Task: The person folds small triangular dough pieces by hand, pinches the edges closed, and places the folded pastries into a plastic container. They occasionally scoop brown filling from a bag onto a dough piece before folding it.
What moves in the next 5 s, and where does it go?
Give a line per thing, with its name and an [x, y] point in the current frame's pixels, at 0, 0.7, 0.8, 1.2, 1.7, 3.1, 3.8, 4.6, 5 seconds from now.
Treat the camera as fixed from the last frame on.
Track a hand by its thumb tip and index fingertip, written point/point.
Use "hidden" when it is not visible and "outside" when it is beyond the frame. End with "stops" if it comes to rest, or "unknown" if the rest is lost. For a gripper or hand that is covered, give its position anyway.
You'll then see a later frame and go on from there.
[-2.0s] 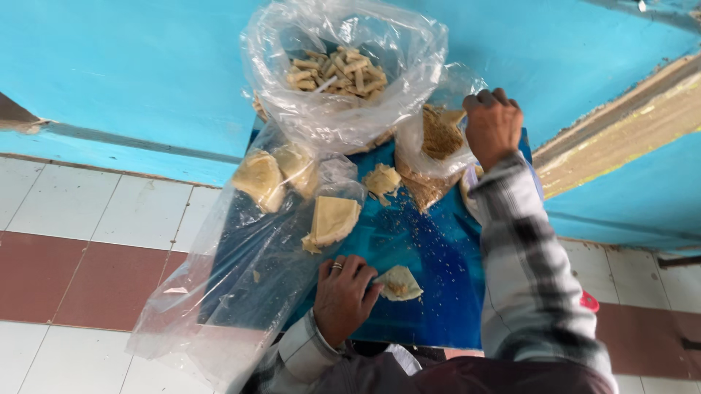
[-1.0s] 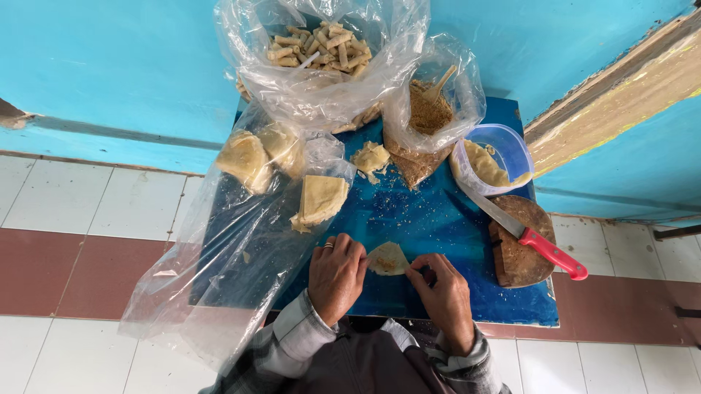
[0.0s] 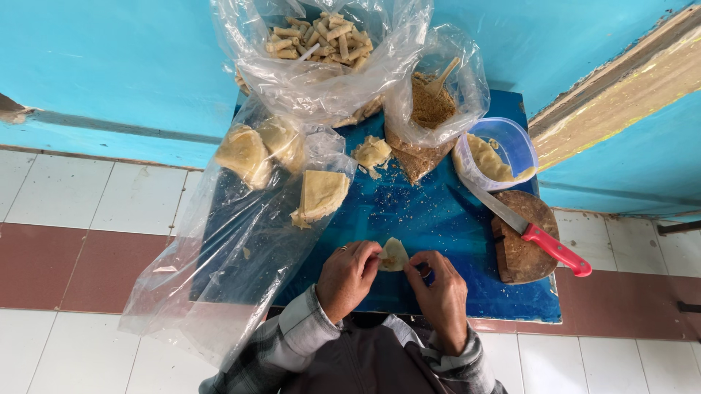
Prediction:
thin triangular dough wrapper: [392, 256] [391, 251] [391, 249] [389, 244] [393, 258] [395, 249] [424, 153] hidden hidden
thin triangular dough wrapper: hidden hidden hidden hidden hidden hidden hidden [339, 184] [354, 148]
left hand: [378, 259]/[377, 251] [375, 268]/[385, 258] [375, 262]/[383, 256] [384, 246]/[380, 243] [386, 277]/[385, 267] [387, 254]/[389, 248] [390, 234]/[392, 232] [345, 219]/[338, 204] [363, 218]/[337, 185]
right hand: [406, 265]/[414, 260] [389, 277]/[393, 258] [387, 273]/[391, 258] [391, 252]/[397, 246] [396, 268]/[398, 262] [403, 259]/[403, 244] [437, 160]/[435, 140] [346, 179]/[345, 176] [372, 138]/[367, 138]

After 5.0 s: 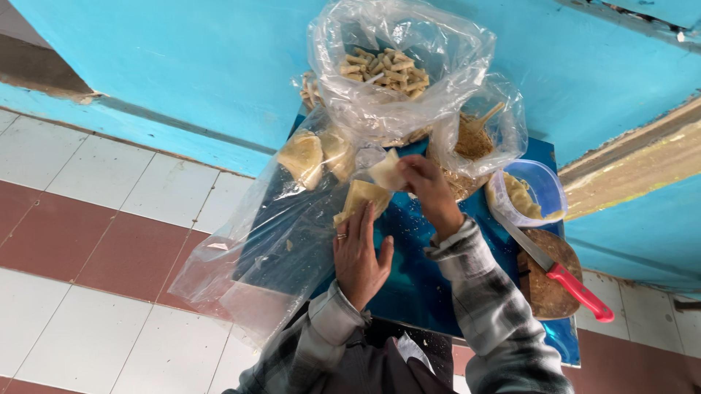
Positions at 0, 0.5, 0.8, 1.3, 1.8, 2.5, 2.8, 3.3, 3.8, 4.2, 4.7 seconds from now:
thin triangular dough wrapper: [387, 172] [415, 266] [416, 268] [418, 270] [417, 269] [414, 269] [416, 270] [420, 278] [419, 281] [417, 280] [415, 276]
small translucent plastic spoon: [484, 118] [484, 118] [484, 118] [484, 118] [484, 118] [484, 118] [484, 118] hidden hidden hidden [474, 135]
left hand: [388, 237]/[370, 201] [403, 279]/[404, 268] [406, 284]/[404, 276] [409, 288]/[405, 278] [405, 286]/[402, 279] [405, 285]/[404, 277] [405, 286]/[403, 280] [408, 294]/[407, 285] [409, 298]/[408, 289] [406, 298]/[405, 288] [402, 291]/[402, 283]
right hand: [405, 164]/[400, 164] [450, 262]/[442, 250] [494, 220]/[502, 214] [490, 214]/[498, 208] [446, 270]/[424, 252] [449, 278]/[421, 259] [442, 285]/[421, 267] [484, 126]/[486, 120] [491, 145]/[493, 146] [478, 140]/[477, 138] [484, 133]/[479, 135]

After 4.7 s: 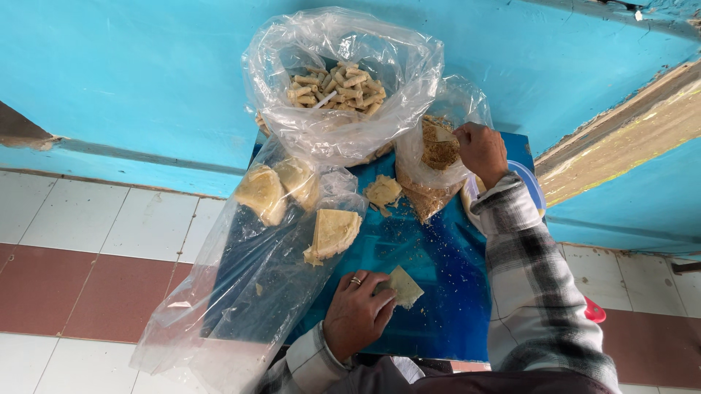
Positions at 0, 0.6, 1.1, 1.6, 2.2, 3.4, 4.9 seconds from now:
small translucent plastic spoon: [447, 135] [446, 143] [451, 138] [452, 141] [454, 142] [432, 144] [406, 276]
left hand: [393, 305]/[392, 297] [390, 296]/[389, 291] [390, 296]/[389, 290] [390, 297]/[389, 291] [391, 298]/[389, 292] [390, 299]/[390, 291] [384, 288]/[381, 266]
right hand: [459, 129]/[454, 131] [457, 145]/[459, 145] [468, 141]/[469, 138] [470, 143]/[470, 140] [473, 142]/[474, 138] [442, 136]/[440, 138] [422, 278]/[421, 268]

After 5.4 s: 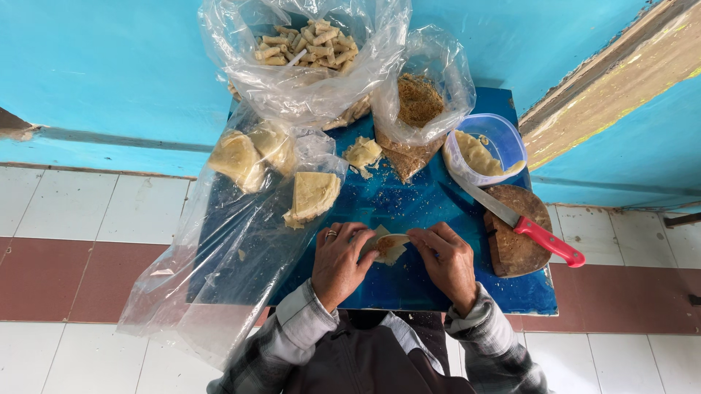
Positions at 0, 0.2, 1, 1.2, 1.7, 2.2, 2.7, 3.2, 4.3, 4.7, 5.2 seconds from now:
thin triangular dough wrapper: [387, 246] [387, 247] [387, 248] [387, 248] [385, 248] [385, 245] [384, 239] [383, 238] [384, 234] [388, 232] [397, 226]
small translucent plastic spoon: [395, 241] [398, 240] [436, 98] [415, 111] stops
left hand: [375, 255]/[372, 234] [374, 257]/[372, 238] [367, 255]/[361, 245] [367, 253]/[358, 247] [369, 249]/[361, 250] [376, 258]/[377, 241] [375, 256]/[381, 247] [379, 239]/[374, 232] [380, 236]/[376, 235] [380, 236]/[380, 228] [388, 216]/[385, 225]
right hand: [413, 239]/[411, 231] [418, 239]/[415, 231] [444, 108]/[450, 80] [423, 208]/[422, 208] [402, 249]/[409, 243] [391, 261]/[399, 246] [389, 256]/[389, 247] [389, 259]/[389, 249] [392, 244]/[391, 238] [395, 240]/[392, 228] [399, 229]/[399, 211]

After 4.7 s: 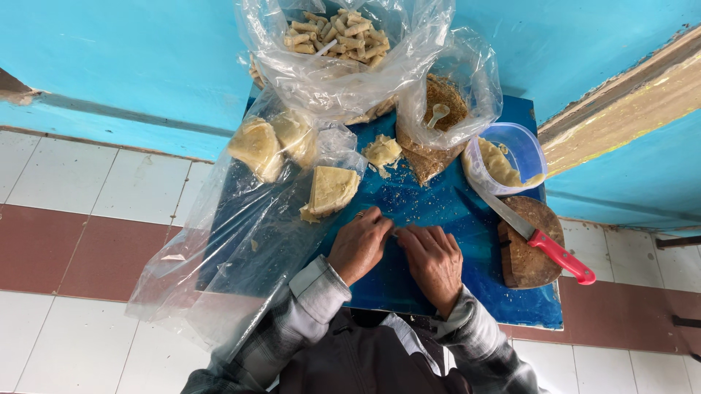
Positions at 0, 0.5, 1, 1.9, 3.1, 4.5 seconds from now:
thin triangular dough wrapper: hidden hidden hidden [339, 186] [395, 250] [397, 253]
left hand: [386, 236]/[387, 227] [396, 217]/[391, 225] [402, 230]/[392, 231] [356, 215]/[351, 198] [381, 269]/[379, 261] [380, 273]/[377, 270]
right hand: [401, 241]/[400, 229] [406, 230]/[408, 213] [364, 124]/[371, 120] [349, 187]/[348, 182] [416, 262]/[409, 249] [407, 238]/[409, 233]

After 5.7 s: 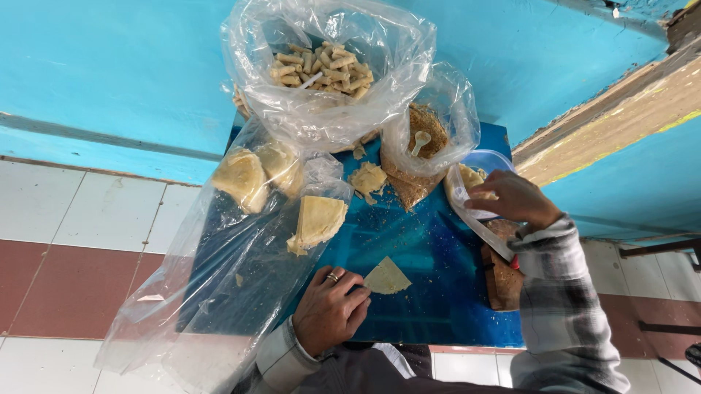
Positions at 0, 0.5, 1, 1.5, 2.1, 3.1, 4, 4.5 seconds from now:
small translucent plastic spoon: [421, 141] [421, 141] [421, 141] [421, 141] hidden [443, 139] [398, 267] [398, 270]
left hand: [368, 303]/[367, 298] [366, 301]/[367, 294] [369, 303]/[369, 292] [371, 305]/[370, 292] [371, 307]/[371, 296] [366, 300]/[366, 293] [369, 288]/[380, 271] [369, 292]/[376, 282]
right hand: [471, 204]/[476, 199] [462, 209]/[480, 208] [420, 274]/[394, 257] [418, 285]/[390, 262] [409, 144]/[434, 151] [465, 140]/[458, 139] [414, 264]/[409, 257] [419, 268]/[412, 260]

